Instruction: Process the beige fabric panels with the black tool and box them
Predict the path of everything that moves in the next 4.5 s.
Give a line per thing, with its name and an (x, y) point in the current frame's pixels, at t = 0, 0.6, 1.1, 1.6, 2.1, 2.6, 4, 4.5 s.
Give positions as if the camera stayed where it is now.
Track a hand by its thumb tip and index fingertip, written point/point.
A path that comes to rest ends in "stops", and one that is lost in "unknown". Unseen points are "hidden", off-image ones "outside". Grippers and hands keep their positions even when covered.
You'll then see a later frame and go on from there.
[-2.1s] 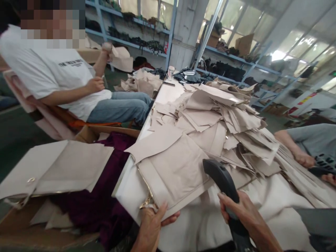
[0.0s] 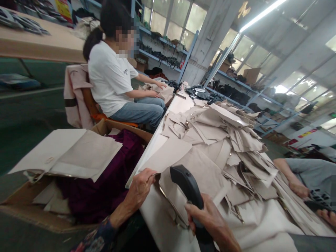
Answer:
black handheld tool with hose: (190, 190) (197, 185) (220, 199) (232, 227) (196, 215) (197, 204) (195, 187) (175, 177)
beige fabric panel with flap and clasp: (184, 165) (181, 177) (190, 167) (176, 158) (172, 159) (171, 157) (180, 164) (177, 160)
left hand: (153, 176)/(159, 177) (153, 187)/(150, 185) (180, 157)/(179, 161) (172, 178)/(178, 174) (160, 195)/(174, 189) (159, 194)/(174, 189) (158, 182)/(160, 179) (153, 192)/(160, 186)
right hand: (183, 206)/(189, 212) (189, 196)/(194, 205) (213, 216)/(214, 223) (227, 251)/outside (196, 237)/(199, 241) (194, 221)/(198, 225) (190, 203)/(194, 208) (171, 190)/(175, 195)

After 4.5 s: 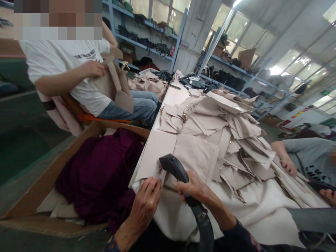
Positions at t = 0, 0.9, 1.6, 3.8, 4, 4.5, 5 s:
black handheld tool with hose: (178, 172) (204, 187) (195, 200) (186, 202) (191, 205) (195, 221) (223, 230)
beige fabric panel with flap and clasp: (178, 154) (182, 159) (189, 163) (186, 163) (187, 164) (190, 166) (191, 168)
left hand: (158, 189)/(164, 182) (171, 168)/(165, 168) (170, 165)/(160, 172) (167, 163)/(160, 166) (168, 163)/(161, 167) (175, 170)/(173, 170) (185, 178)/(183, 179)
right hand: (175, 185)/(180, 190) (201, 201)/(204, 204) (196, 222)/(197, 219) (187, 232)/(186, 225) (193, 235)/(191, 228) outside outside

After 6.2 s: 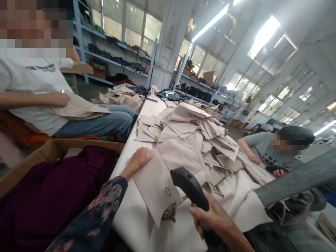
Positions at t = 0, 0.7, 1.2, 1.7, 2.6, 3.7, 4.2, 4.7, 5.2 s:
black handheld tool with hose: (192, 190) (170, 192) (175, 202) (218, 199) outside hidden hidden (205, 210) (210, 211)
beige fabric panel with flap and clasp: (168, 172) (166, 189) (168, 193) (156, 191) (136, 187) (146, 187) (149, 185) (124, 145) (133, 184)
left hand: (152, 156)/(153, 154) (154, 167)/(149, 174) (155, 173)/(152, 178) unknown
right hand: (189, 208)/(194, 211) (166, 210)/(170, 210) (175, 228)/(178, 227) (212, 217)/(217, 226) outside unknown

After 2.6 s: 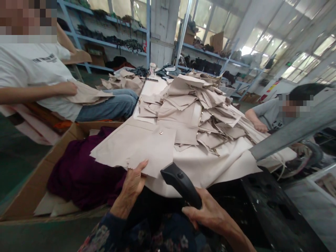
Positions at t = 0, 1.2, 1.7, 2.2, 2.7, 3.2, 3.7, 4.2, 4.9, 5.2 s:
black handheld tool with hose: (184, 186) hidden hidden (193, 157) (198, 158) (178, 145) (152, 157) (146, 141) (148, 146) (150, 158)
beige fabric panel with flap and clasp: (139, 146) (147, 146) (149, 145) (110, 97) (138, 145) (138, 146) (136, 145) (132, 148) (135, 147) (136, 144)
left hand: (148, 160)/(142, 151) (102, 166)/(104, 169) (131, 132)/(129, 133) (127, 73)/(129, 76) (153, 163)/(161, 157) (154, 165)/(160, 156) (119, 165)/(118, 167) (126, 162)/(130, 158) (130, 163)/(133, 160) (130, 164)/(133, 161)

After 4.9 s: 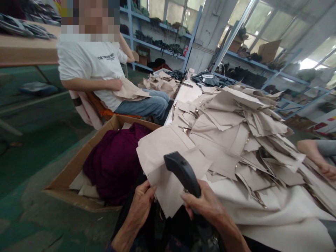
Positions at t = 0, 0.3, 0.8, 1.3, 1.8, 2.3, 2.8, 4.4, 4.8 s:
black handheld tool with hose: (185, 174) (185, 190) (217, 186) (232, 192) (232, 192) (218, 164) (211, 172) (266, 219) (271, 212)
beige fabric panel with flap and clasp: (167, 165) (169, 161) (169, 168) (173, 161) (169, 166) (175, 172) (171, 175) hidden (146, 153)
left hand: (160, 185)/(162, 180) (159, 185)/(162, 181) (151, 173)/(146, 166) (180, 167)/(189, 160) (185, 185)/(193, 179) (176, 142)/(176, 140) (169, 139)/(167, 137) unknown
right hand: (182, 195)/(186, 196) (185, 215)/(185, 212) (213, 204)/(217, 209) (226, 212)/(231, 217) (229, 212)/(234, 220) (211, 175)/(217, 181) (206, 190)/(210, 191) (262, 242)/(261, 237) (267, 230)/(266, 229)

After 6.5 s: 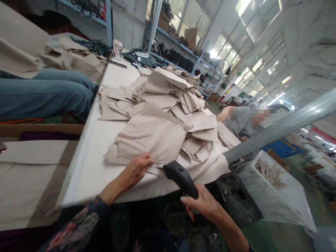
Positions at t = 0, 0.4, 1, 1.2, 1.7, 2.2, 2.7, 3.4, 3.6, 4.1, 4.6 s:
black handheld tool with hose: (183, 179) (193, 158) (195, 129) (203, 138) (194, 142) (202, 135) (211, 140) (202, 151) (192, 155) (216, 158) (204, 176)
beige fabric panel with flap and zipper: (148, 139) (148, 140) (148, 141) (148, 142) (148, 141) (149, 141) (150, 140) (151, 141) (150, 140) (157, 142) (136, 183)
left hand: (152, 162)/(155, 167) (152, 163)/(155, 168) (152, 164)/(155, 166) (152, 163)/(155, 166) (153, 164)/(156, 166) (153, 163)/(156, 165) (153, 167)/(156, 165) (154, 166)/(157, 165) (154, 166)/(156, 165) (153, 127)/(148, 133) (111, 143)/(106, 155)
right hand: (182, 198)/(186, 202) (189, 171)/(192, 176) (189, 135)/(192, 140) (197, 146)/(200, 152) (190, 152)/(193, 156) (196, 142)/(199, 148) (204, 148)/(206, 153) (197, 160)/(200, 163) (189, 164)/(192, 165) (211, 170)/(214, 178) (199, 197)/(202, 199)

